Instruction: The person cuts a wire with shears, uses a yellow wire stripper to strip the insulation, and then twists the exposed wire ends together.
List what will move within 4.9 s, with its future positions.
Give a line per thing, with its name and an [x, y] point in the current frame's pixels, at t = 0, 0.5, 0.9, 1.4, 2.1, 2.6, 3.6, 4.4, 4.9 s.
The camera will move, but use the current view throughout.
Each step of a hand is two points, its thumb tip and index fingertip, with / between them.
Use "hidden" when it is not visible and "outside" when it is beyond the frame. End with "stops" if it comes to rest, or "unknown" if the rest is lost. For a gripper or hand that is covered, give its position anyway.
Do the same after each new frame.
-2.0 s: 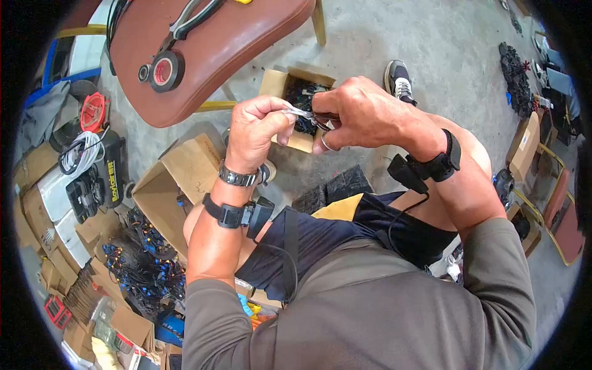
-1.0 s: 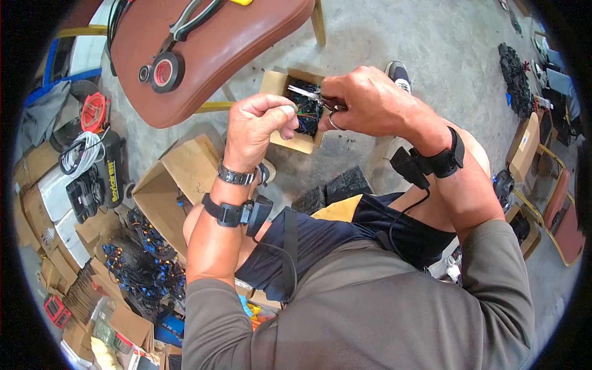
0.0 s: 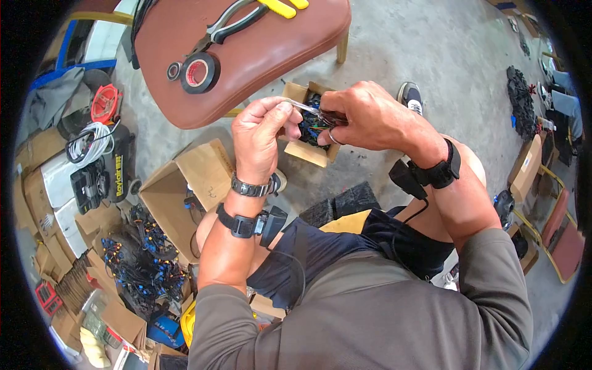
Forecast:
small silver scissors: [314, 111] [321, 111] [323, 113] [320, 116] [317, 118] [322, 121] [330, 127] [337, 122] [335, 120]
left hand: [283, 105]/[289, 101] [288, 109]/[291, 103] [290, 112]/[293, 109] [296, 113]/[299, 111] [296, 115]/[298, 111] [300, 118]/[302, 114] [311, 124]/[313, 121] [303, 113]/[306, 111] [306, 116]/[308, 111]
right hand: [328, 135]/[339, 116] [334, 133]/[340, 119] [338, 130]/[339, 115] [332, 139]/[341, 122] [326, 146]/[340, 126] [333, 146]/[345, 128] [339, 153]/[351, 132] [345, 149]/[360, 131] [344, 143]/[355, 125]

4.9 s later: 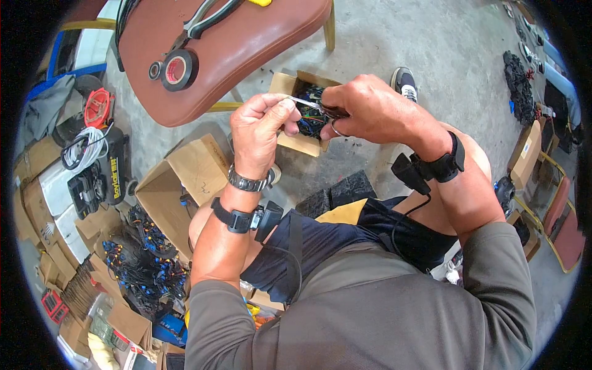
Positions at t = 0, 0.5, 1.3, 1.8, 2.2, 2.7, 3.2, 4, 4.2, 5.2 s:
small silver scissors: [319, 106] [323, 109] [324, 101] [312, 109] [309, 111] [310, 109] [309, 114] [312, 117] [314, 117] [323, 105]
left hand: [288, 104]/[290, 99] [289, 107]/[294, 105] [290, 107]/[293, 104] [291, 108]/[295, 103] [291, 110]/[297, 107] [284, 106]/[290, 104] [293, 116]/[299, 111] [293, 118]/[299, 114] [296, 118]/[303, 116] [289, 106]/[294, 102]
right hand: [330, 131]/[340, 111] [341, 127]/[342, 111] [335, 129]/[345, 107] [318, 140]/[332, 109] [318, 143]/[332, 114] [318, 134]/[332, 112] [319, 145]/[333, 117] [325, 148]/[337, 123] [326, 149]/[339, 123] [331, 130]/[345, 108]

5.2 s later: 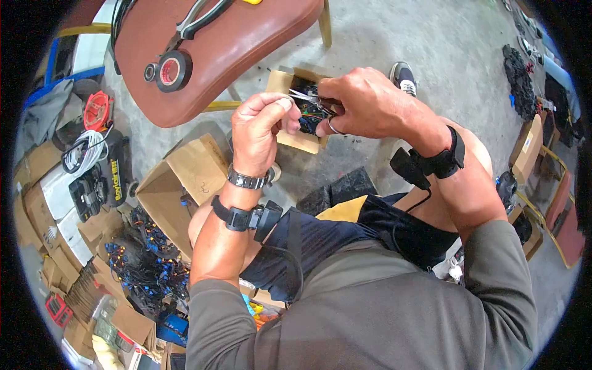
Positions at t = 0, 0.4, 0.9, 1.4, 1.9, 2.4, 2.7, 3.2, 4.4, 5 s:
small silver scissors: [317, 101] [310, 103] [315, 100] [310, 103] [308, 105] [305, 106] [307, 110] [309, 110] [331, 118] [322, 167]
left hand: [283, 103]/[288, 99] [280, 101]/[282, 94] [286, 102]/[289, 97] [288, 104]/[291, 100] [290, 106]/[295, 102] [285, 107]/[289, 102] [288, 110]/[293, 105] [292, 112]/[296, 108] [308, 130]/[304, 115] [294, 174]/[289, 171]
right hand: [326, 126]/[340, 104] [321, 125]/[332, 105] [329, 121]/[335, 101] [324, 126]/[333, 104] [318, 130]/[332, 106] [319, 131]/[330, 111] [317, 138]/[329, 114] [318, 138]/[332, 113] [339, 138]/[341, 118] [324, 190]/[320, 159]

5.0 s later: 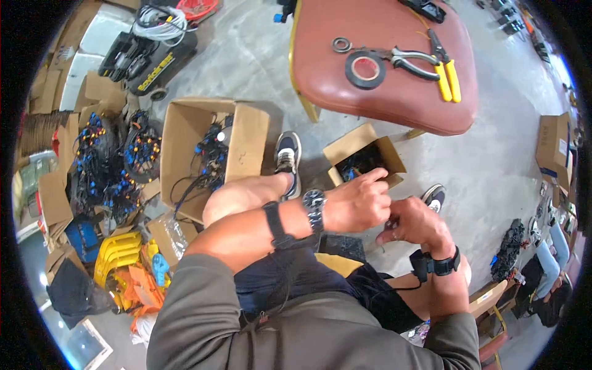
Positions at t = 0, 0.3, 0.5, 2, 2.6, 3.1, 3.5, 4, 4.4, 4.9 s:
small silver scissors: [388, 227] [392, 238] [394, 239] [412, 159] [423, 146] [441, 125] [433, 98] [417, 87] [412, 86] [412, 86]
left hand: [371, 218]/[371, 214] [373, 229]/[373, 226] [376, 230]/[374, 227] [417, 141]/[421, 129] [417, 136]/[430, 128] [423, 128]/[424, 120] [432, 120]/[432, 111] [425, 129]/[424, 121] [425, 129]/[424, 121] [419, 126]/[416, 120]
right hand: [380, 243]/[388, 221] [386, 258]/[386, 234] [390, 259]/[389, 239] [413, 176]/[410, 160] [418, 162]/[421, 150] [438, 139]/[446, 121] [442, 116]/[448, 94] [428, 103]/[429, 88] [422, 106]/[423, 90] [452, 73]/[449, 65]

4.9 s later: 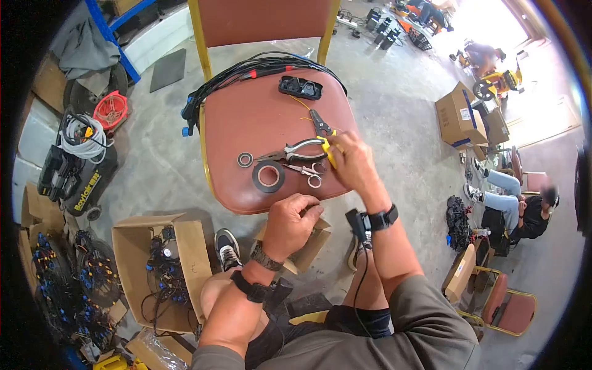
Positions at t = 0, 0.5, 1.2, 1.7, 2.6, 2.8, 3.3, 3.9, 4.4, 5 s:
yellow-handled wire stripper: [325, 135] [325, 135] [325, 135] [325, 135] [328, 138] [327, 136] [354, 128] [365, 197] [370, 194] [346, 198]
thin yellow wire: [306, 106] [308, 109] [311, 192] [278, 197] [280, 192] [284, 197] [288, 198] [329, 235] [334, 239] [325, 243]
left hand: [319, 208]/[316, 203] [320, 209]/[317, 203] [309, 194]/[311, 190] [290, 208]/[295, 202] [288, 206]/[293, 203] [291, 207]/[294, 201] [291, 206]/[295, 203] [326, 244]/[327, 243] [333, 245]/[333, 243] [334, 236]/[334, 232]
right hand: [334, 148]/[331, 143] [342, 125]/[341, 123] [331, 200]/[329, 201] [319, 230]/[318, 224] [330, 163]/[335, 138] [333, 162]/[337, 134] [364, 149]/[358, 130] [348, 225]/[347, 219] [359, 216]/[360, 213] [343, 219]/[341, 211]

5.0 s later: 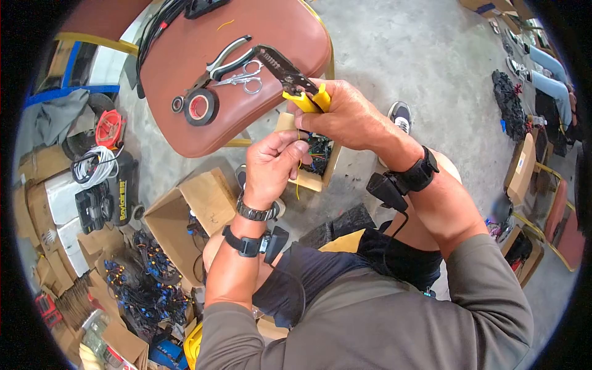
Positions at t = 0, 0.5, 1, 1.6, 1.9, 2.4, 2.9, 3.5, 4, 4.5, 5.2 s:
yellow-handled wire stripper: [301, 89] [304, 75] [309, 92] [312, 128] [312, 129] [311, 128] [311, 129] [314, 128] [318, 130] [333, 130] [353, 121]
thin yellow wire: [300, 157] [292, 150] [270, 141] [245, 143] [246, 144] [248, 145] [248, 146] [252, 147] [261, 148] [280, 142] [292, 133]
left hand: [303, 145]/[305, 140] [294, 144]/[296, 143] [267, 148]/[270, 145] [240, 150]/[240, 144] [241, 150]/[242, 145] [242, 151]/[243, 145] [243, 152]/[244, 147] [247, 155]/[250, 147] [258, 155]/[255, 149] [277, 144]/[270, 146] [288, 139]/[284, 136]
right hand: [299, 120]/[294, 108] [296, 111]/[292, 102] [312, 112]/[320, 107] [324, 137]/[318, 123] [324, 136]/[319, 125] [323, 136]/[321, 126] [323, 136]/[325, 128] [326, 136]/[333, 127] [330, 136]/[338, 128] [349, 135]/[350, 125] [366, 127]/[368, 120]

